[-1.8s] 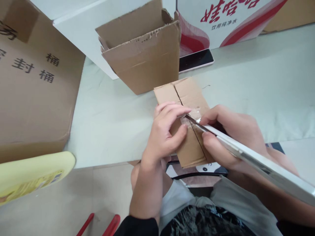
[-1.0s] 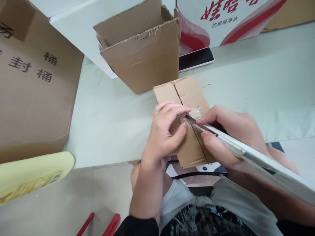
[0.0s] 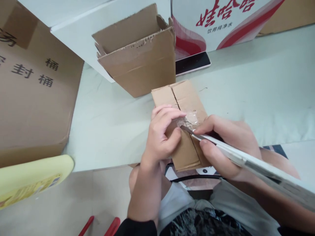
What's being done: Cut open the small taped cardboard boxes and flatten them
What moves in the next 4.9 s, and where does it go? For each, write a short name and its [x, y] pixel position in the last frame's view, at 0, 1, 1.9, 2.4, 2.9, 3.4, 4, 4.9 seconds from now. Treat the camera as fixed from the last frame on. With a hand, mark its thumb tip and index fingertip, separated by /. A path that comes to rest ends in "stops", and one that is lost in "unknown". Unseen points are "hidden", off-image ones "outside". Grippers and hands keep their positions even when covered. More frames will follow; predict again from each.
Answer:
white utility knife: [249, 162] [243, 181] [248, 175] [246, 178] [246, 179] [249, 172] [253, 177] [253, 178]
right hand: [203, 142]/[202, 142] [202, 150]/[208, 155] [199, 141]/[202, 144] [204, 142]/[205, 148] [205, 142]/[205, 149] [205, 145]/[205, 149] [207, 143]/[207, 147] [204, 146]/[206, 148]

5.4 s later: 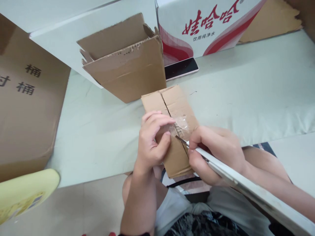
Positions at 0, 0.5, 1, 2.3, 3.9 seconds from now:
white utility knife: [241, 182] [241, 184] [242, 180] [241, 176] [236, 172]
right hand: [195, 151]/[196, 154] [196, 151]/[197, 154] [199, 151]/[200, 156] [198, 151]/[201, 155] [200, 144]/[203, 148]

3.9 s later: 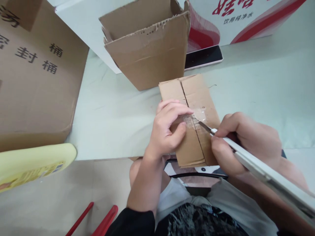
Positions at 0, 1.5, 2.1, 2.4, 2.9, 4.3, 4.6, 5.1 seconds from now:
white utility knife: [261, 169] [249, 168] [248, 166] [246, 163] [249, 165] [251, 166] [251, 166] [249, 163]
right hand: [219, 138]/[223, 141] [204, 132]/[208, 135] [205, 132]/[210, 136] [205, 132]/[211, 137] [205, 132]/[211, 136] [207, 135]/[213, 138] stops

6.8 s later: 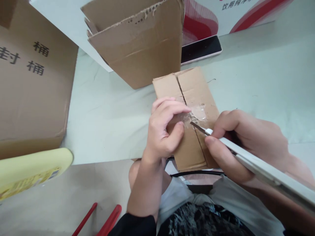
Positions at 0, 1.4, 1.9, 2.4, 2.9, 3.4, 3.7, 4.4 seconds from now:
white utility knife: [261, 167] [254, 159] [261, 169] [261, 168] [261, 168] [260, 167] [261, 168] [258, 163]

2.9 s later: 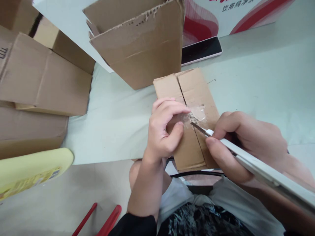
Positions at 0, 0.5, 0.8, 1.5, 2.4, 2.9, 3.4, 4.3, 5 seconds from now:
white utility knife: [261, 168] [260, 168] [261, 168] [258, 163] [257, 164] [250, 158] [255, 161] [267, 156] [252, 163]
left hand: [182, 123]/[192, 117] [182, 124]/[192, 117] [182, 123]/[192, 117] [182, 124]/[191, 116] [182, 123]/[189, 115] [180, 125]/[192, 119] [180, 123]/[191, 117] [183, 122]/[193, 121] [183, 122]/[180, 105]
right hand: [210, 136]/[219, 142] [211, 136]/[219, 141] [213, 136]/[222, 142] [213, 139]/[222, 144] [212, 139]/[222, 145] [214, 140]/[219, 146] [210, 138]/[219, 143] [206, 132]/[218, 137] [199, 126]/[203, 127]

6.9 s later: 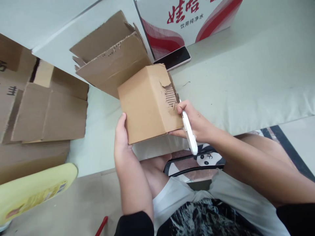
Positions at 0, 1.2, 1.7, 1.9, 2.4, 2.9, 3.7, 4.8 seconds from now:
small taped cardboard box: [150, 105] [149, 105] [194, 116] [190, 114] [190, 130] [193, 131] [189, 129] [192, 132]
white utility knife: [188, 130] outside outside [305, 96] [269, 121] [251, 138] [235, 148] [278, 147]
left hand: [126, 110]/[132, 112] [161, 149]/[139, 115] [202, 154]/[194, 123] [205, 149]/[189, 119] [211, 153]/[188, 128] [198, 147]/[182, 130] [193, 152]/[181, 131] [193, 149]/[180, 130]
right hand: [168, 134]/[179, 115] [285, 59]/[251, 64] [257, 87]/[253, 102] [224, 102]/[229, 108] [208, 124]/[209, 123] [204, 133]/[208, 138] [198, 137]/[204, 142] [210, 144]/[208, 158]

